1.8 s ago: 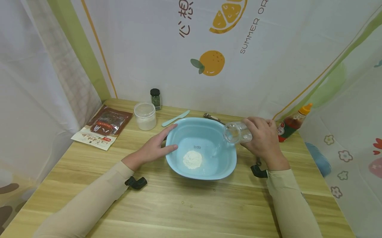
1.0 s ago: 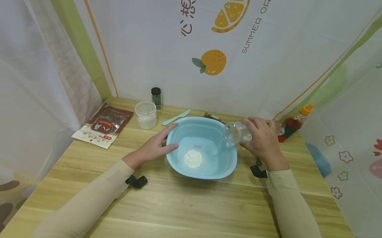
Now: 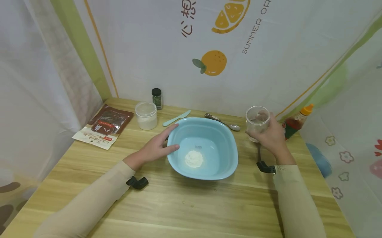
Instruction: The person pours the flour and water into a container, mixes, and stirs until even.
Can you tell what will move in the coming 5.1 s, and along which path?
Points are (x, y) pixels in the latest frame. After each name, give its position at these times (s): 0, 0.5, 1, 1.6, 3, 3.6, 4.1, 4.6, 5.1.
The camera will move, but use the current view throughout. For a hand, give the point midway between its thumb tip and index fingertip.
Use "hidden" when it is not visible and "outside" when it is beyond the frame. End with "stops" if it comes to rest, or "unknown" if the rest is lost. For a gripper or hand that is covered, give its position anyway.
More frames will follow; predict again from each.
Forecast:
clear drinking glass: (257, 123) (264, 115) stops
right hand: (253, 122) (261, 111) (262, 109) (263, 112) (264, 112) (267, 116) (269, 123) (267, 135) (263, 149)

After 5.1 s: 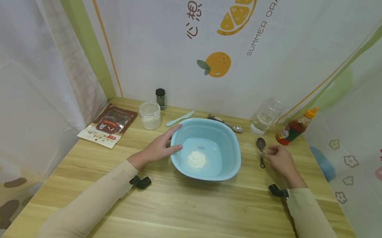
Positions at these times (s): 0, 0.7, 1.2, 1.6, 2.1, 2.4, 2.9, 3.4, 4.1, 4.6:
dark brown spoon: (261, 149) (261, 150) (261, 149) (260, 149) (260, 144) (260, 143) (257, 136) (241, 128) (224, 132) (221, 136)
right hand: (266, 151) (263, 158) (264, 162) (265, 160) (268, 153) (271, 150) (269, 143) (254, 133) (236, 135) (232, 138)

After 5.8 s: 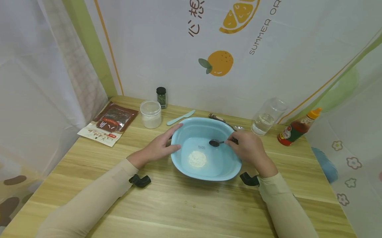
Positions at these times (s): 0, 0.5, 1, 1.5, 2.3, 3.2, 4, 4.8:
dark brown spoon: (220, 142) (220, 157) (221, 150) (219, 150) (211, 157) (210, 160) (215, 158) (212, 155)
right hand: (228, 144) (228, 157) (228, 151) (226, 152) (220, 156) (219, 158) (222, 156) (218, 156)

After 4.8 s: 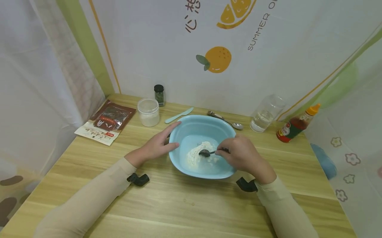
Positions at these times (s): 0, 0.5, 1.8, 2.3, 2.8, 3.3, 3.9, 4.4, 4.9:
dark brown spoon: (211, 153) (208, 154) (208, 157) (212, 144) (204, 156) (206, 156) (209, 149) (206, 148) (205, 154)

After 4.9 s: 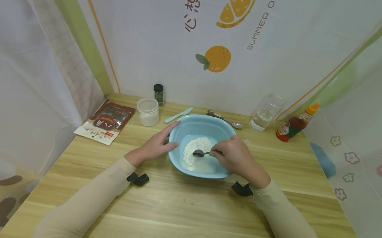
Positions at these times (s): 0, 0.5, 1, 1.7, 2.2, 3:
right hand: (209, 155) (214, 150) (213, 150) (211, 152) (216, 151) (208, 144)

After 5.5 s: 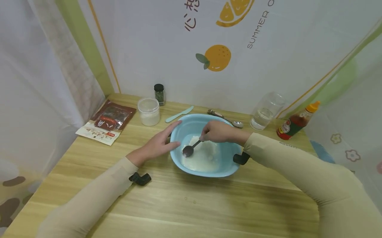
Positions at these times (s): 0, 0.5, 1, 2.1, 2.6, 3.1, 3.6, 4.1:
dark brown spoon: (193, 147) (196, 146) (202, 141) (220, 142) (221, 148) (216, 146) (215, 149) (208, 153)
right hand: (204, 141) (206, 138) (214, 135) (226, 138) (225, 141) (222, 139) (220, 141) (213, 144)

